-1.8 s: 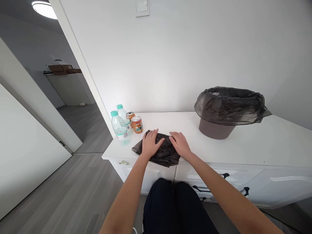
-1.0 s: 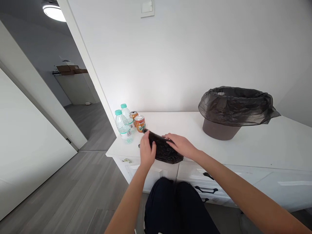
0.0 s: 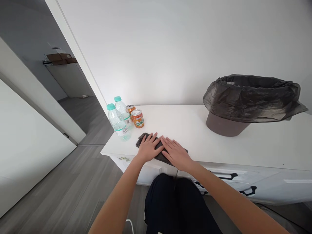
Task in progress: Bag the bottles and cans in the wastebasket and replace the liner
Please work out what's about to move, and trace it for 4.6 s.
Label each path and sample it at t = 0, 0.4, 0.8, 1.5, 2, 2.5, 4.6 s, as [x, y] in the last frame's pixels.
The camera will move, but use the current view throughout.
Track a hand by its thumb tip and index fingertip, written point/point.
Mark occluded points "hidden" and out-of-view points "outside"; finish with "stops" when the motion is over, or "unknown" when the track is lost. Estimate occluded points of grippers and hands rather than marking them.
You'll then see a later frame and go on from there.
folded black trash bag: [161, 150] [159, 150] [160, 151] [161, 150] [163, 147] [204, 123] outside
brown plastic wastebasket: [231, 122] [231, 122] [231, 122] [231, 122] [231, 122] [270, 113] [226, 126]
translucent black bin liner: [251, 99] [251, 99] [251, 99] [251, 99] [251, 99] [304, 83] [254, 105]
left hand: [162, 146]/[163, 137] [163, 145]/[160, 135] [156, 141]/[157, 134] [149, 149]/[151, 137] [167, 158]/[167, 145] [206, 134]/[201, 127] [142, 139]/[128, 131]
right hand: [161, 151]/[159, 140] [165, 153]/[162, 143] [170, 155]/[166, 144] [194, 152]/[187, 136] [239, 100]/[239, 86] [303, 86]/[296, 85] [242, 110]/[241, 104]

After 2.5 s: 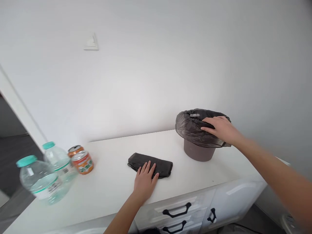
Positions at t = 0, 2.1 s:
folded black trash bag: [151, 165] [202, 154]
brown plastic wastebasket: [200, 144] [169, 164]
translucent black bin liner: [200, 127] [163, 155]
left hand: [158, 175]/[156, 166] [75, 206]/[56, 200]
right hand: [202, 127]/[202, 125] [165, 155]/[166, 147]

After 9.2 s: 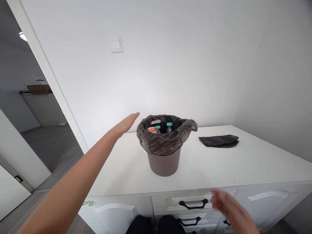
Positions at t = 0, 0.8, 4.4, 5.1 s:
translucent black bin liner: [165, 135] [164, 127] [171, 131] [151, 137]
left hand: [141, 112]/[143, 115] [159, 107]/[156, 105] [155, 78]/[153, 84] [119, 110]/[118, 114]

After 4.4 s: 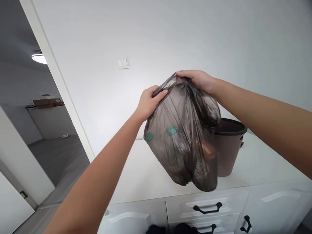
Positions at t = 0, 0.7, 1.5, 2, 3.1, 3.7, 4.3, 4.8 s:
translucent black bin liner: [184, 133] [162, 141] [155, 149] [149, 157] [146, 176] [146, 175] [147, 176] [149, 171]
left hand: [169, 90]/[166, 95] [133, 118]/[132, 122] [120, 132]/[112, 137] [108, 148]/[105, 148] [128, 141]/[127, 144] [118, 147]/[120, 152] [104, 149]/[106, 154] [108, 147]/[108, 157]
right hand: [176, 73]/[180, 81] [177, 116]/[179, 118] [198, 127]/[201, 129] [194, 139]/[199, 139] unknown

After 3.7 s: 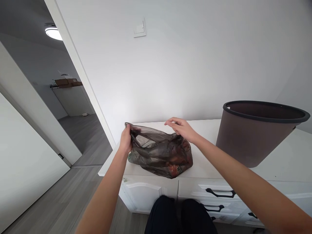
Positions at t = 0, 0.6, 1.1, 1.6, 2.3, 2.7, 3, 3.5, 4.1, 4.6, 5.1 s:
translucent black bin liner: [161, 153] [161, 154] [164, 150] [166, 150] [164, 154] [165, 156] [166, 158] [166, 157] [165, 156] [165, 159] [167, 162]
left hand: [133, 124]/[135, 129] [119, 125]/[122, 130] [124, 123]/[124, 132] [135, 138]/[134, 133] [137, 128]/[141, 133] [158, 138]/[158, 135] [160, 141]/[160, 136] [162, 148]/[161, 144] [160, 143]/[160, 146] [156, 142]/[155, 139] [164, 152]/[161, 131]
right hand: [164, 122]/[165, 126] [152, 130]/[155, 121] [122, 151]/[125, 147] [127, 144]/[131, 152] [179, 123]/[179, 126] [154, 135]/[157, 137] [148, 138]/[152, 141] [161, 116]/[163, 125] [166, 124]/[169, 132] [155, 141]/[159, 144] [158, 149]/[156, 154]

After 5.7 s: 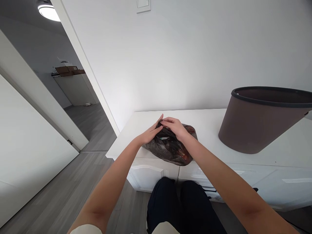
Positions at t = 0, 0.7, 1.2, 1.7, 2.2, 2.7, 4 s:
left hand: [164, 126]/[166, 117] [158, 120]/[162, 122] [158, 123]/[162, 119] [157, 124]/[157, 119] [151, 125]/[155, 124] [145, 133]/[149, 129] [132, 142]/[135, 137]
right hand: [161, 122]/[162, 123] [159, 131]/[159, 133] [161, 129]/[159, 128] [161, 129]/[158, 125] [164, 124]/[163, 122] [176, 128]/[174, 127] [164, 130]/[161, 135]

